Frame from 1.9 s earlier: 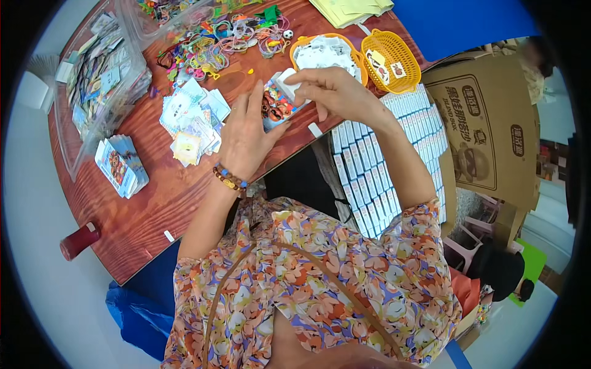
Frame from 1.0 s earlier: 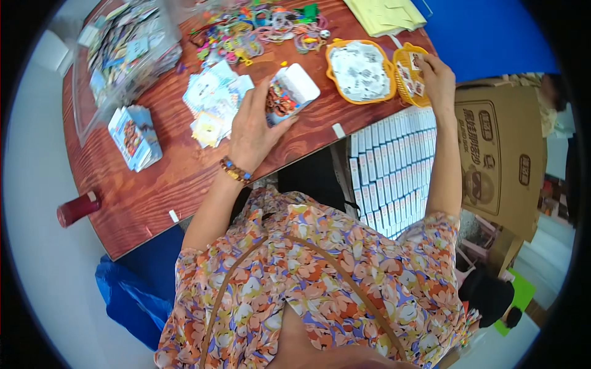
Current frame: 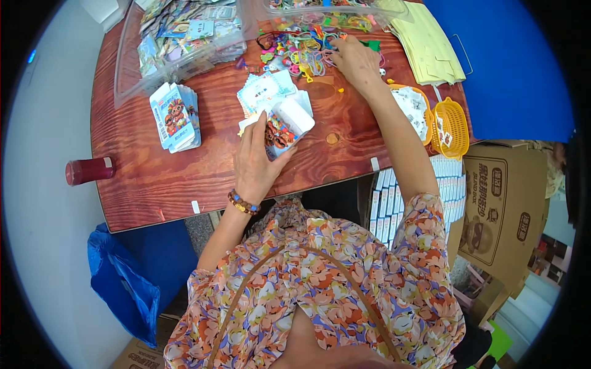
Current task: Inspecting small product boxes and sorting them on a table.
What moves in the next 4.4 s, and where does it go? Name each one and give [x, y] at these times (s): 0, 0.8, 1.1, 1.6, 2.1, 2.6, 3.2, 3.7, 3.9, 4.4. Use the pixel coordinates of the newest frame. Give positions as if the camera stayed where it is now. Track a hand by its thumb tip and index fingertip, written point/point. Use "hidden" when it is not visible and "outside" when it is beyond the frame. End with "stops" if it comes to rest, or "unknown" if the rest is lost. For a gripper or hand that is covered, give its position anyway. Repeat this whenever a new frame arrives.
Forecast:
blue cartoon product box: [285, 127] [298, 108] [297, 111] [254, 123] [251, 126] [256, 113] [264, 115] [279, 122] [285, 135] [288, 150]
pink elastic band: [332, 54] [316, 101] [300, 89] hidden hidden hidden hidden hidden hidden hidden
left hand: [291, 149]/[264, 111] [298, 130]/[276, 92] [301, 131]/[279, 93] [270, 139]/[231, 112] [264, 143]/[228, 113] [267, 133]/[233, 106] [276, 134]/[240, 106] [287, 134]/[259, 104] [276, 137]/[263, 113] [278, 148]/[275, 132]
right hand: [333, 51]/[334, 45] [313, 85]/[306, 86] [307, 98]/[299, 93] [275, 57]/[275, 54] [273, 54]/[274, 50] [272, 64]/[275, 64] [297, 106]/[289, 93] [294, 126]/[290, 112] [304, 125]/[298, 106] [302, 134]/[296, 125]

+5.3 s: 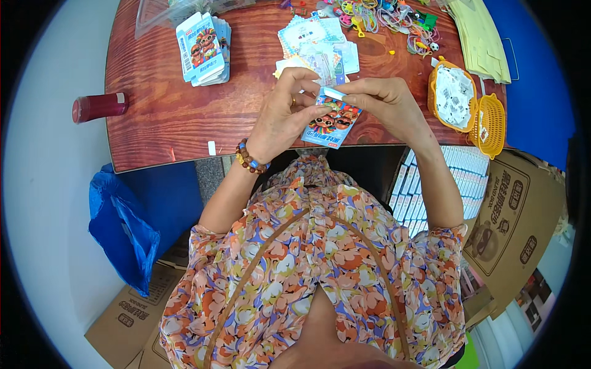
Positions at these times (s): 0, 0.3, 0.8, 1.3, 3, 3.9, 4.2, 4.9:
blue cartoon product box: [332, 118] [335, 121] [343, 123] [347, 128] hidden hidden hidden hidden
blue cartoon product box: [199, 47] [199, 47] [199, 47] [199, 47] [199, 47] [301, 90] [309, 89] [322, 109]
left hand: [327, 110]/[314, 79] [331, 113]/[322, 81] [335, 111]/[339, 92] [331, 117]/[337, 103] [301, 73]/[262, 39] [294, 117]/[269, 55] [313, 120]/[284, 65] [320, 107]/[309, 85]
right hand: [348, 99]/[336, 88] [355, 104]/[342, 93] [361, 119]/[359, 95] [356, 138]/[354, 117] [484, 180]/[489, 167] [335, 65]/[325, 52] [326, 79]/[318, 65] [348, 94]/[347, 79]

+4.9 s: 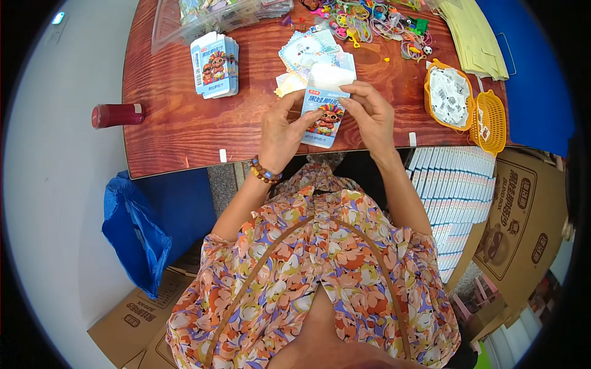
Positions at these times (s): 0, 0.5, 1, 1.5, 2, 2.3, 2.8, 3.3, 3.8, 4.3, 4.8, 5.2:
blue cartoon product box: [323, 116] [326, 129] [336, 138] [338, 142] [343, 145] [346, 147] [347, 148] [345, 154] [337, 159] [336, 165] [365, 111] [281, 111]
left hand: [321, 115]/[310, 94] [321, 126]/[317, 97] [330, 136]/[327, 107] [334, 141]/[322, 104] [339, 143]/[338, 105] [340, 144]/[341, 110] [343, 145]/[346, 112] [342, 148]/[346, 121] [337, 151]/[342, 128] [335, 155]/[341, 133] [333, 126]/[312, 85] [302, 129]/[262, 94]
right hand: [346, 101]/[344, 87] [346, 108]/[342, 98] [356, 102]/[347, 100] [355, 115]/[347, 110] [362, 126]/[354, 113] [363, 130]/[357, 114] [364, 130]/[358, 112] [365, 137]/[359, 122] [362, 144]/[356, 133] [357, 151]/[350, 137] [379, 108]/[369, 100] [315, 90]/[321, 79]

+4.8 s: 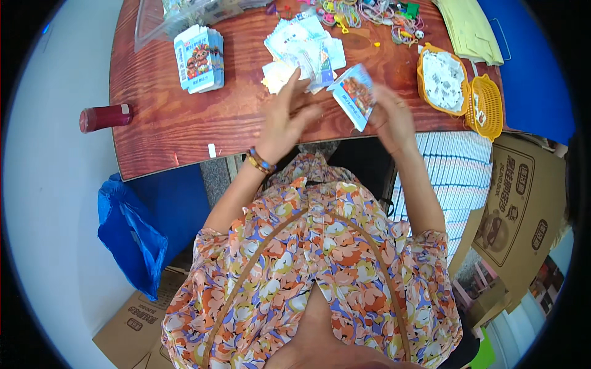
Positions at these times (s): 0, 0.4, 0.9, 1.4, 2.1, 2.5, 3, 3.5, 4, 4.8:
blue cartoon product box: [356, 96] [267, 101] [261, 96] [271, 93] [311, 88] [298, 78] [296, 78] [320, 69] [305, 67] [290, 74]
yellow scalloped card: [279, 77] [279, 77] [301, 54] [309, 50] [321, 79] [308, 66] [303, 66] hidden hidden hidden
pastel printed paper card: hidden hidden [293, 66] [295, 59] [303, 57] [298, 52] [296, 53] hidden hidden hidden
lavender elastic band: hidden hidden hidden hidden hidden hidden [368, 22] [333, 51] hidden hidden
left hand: [322, 113]/[299, 72] [291, 118]/[248, 84] [279, 115]/[240, 83] [285, 115]/[251, 81] [308, 109]/[289, 62] [306, 101]/[279, 64] [305, 101]/[275, 64] [323, 95]/[298, 54] [312, 93]/[281, 56] [300, 96]/[267, 63]
right hand: [370, 92]/[360, 85] [302, 77]/[308, 65] [312, 58]/[323, 47] [321, 43]/[327, 34] [321, 67]/[333, 66] [339, 41]/[341, 40] [368, 24]/[370, 27] [351, 38]/[344, 38] [339, 26]/[339, 24] [340, 8]/[347, 10]

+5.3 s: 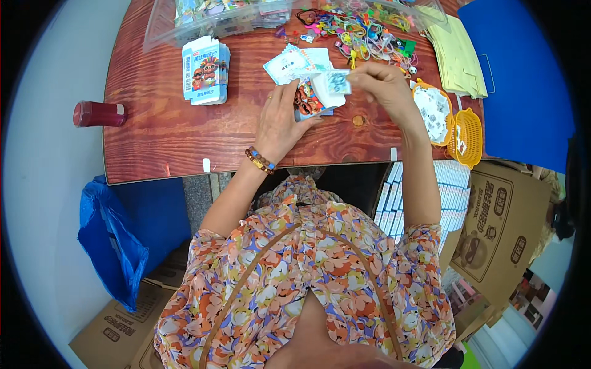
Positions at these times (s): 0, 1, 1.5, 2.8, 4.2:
blue cartoon product box: [316, 96] [348, 114] [361, 115] [376, 123] [367, 118]
small white sachet: hidden [421, 106] [434, 99] [392, 118] hidden
left hand: [319, 121]/[297, 82] [347, 139]/[336, 94] [355, 140]/[349, 93] [370, 146]/[368, 102] [361, 142]/[355, 97]
right hand: [353, 73]/[350, 78] [418, 107]/[424, 105] [439, 104]/[437, 105] [396, 120]/[395, 109] [413, 112]/[409, 112]

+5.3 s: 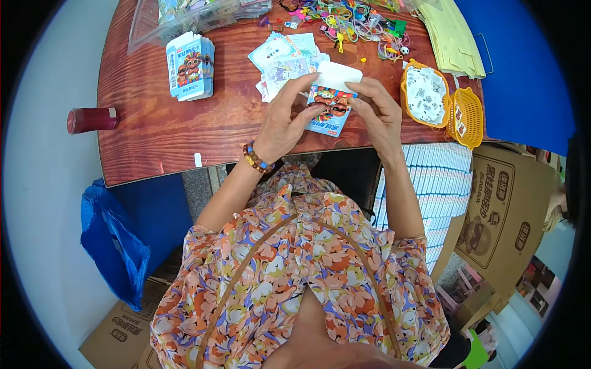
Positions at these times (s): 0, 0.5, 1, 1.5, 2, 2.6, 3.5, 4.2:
blue cartoon product box: [331, 107] [320, 120] [322, 127] [321, 130] [322, 135] [333, 135] hidden hidden
left hand: [318, 108]/[313, 76] [313, 118]/[312, 98] [315, 126]/[310, 98] [317, 127]/[305, 92] [319, 128]/[319, 104] [326, 132]/[330, 111] [314, 134]/[319, 114] [267, 79]/[231, 50]
right hand: [352, 100]/[348, 86] [342, 107]/[336, 98] [340, 108]/[331, 98] [337, 112]/[330, 101] [341, 127]/[331, 109] [346, 139]/[341, 124] [431, 229]/[434, 227] [459, 161]/[462, 150]

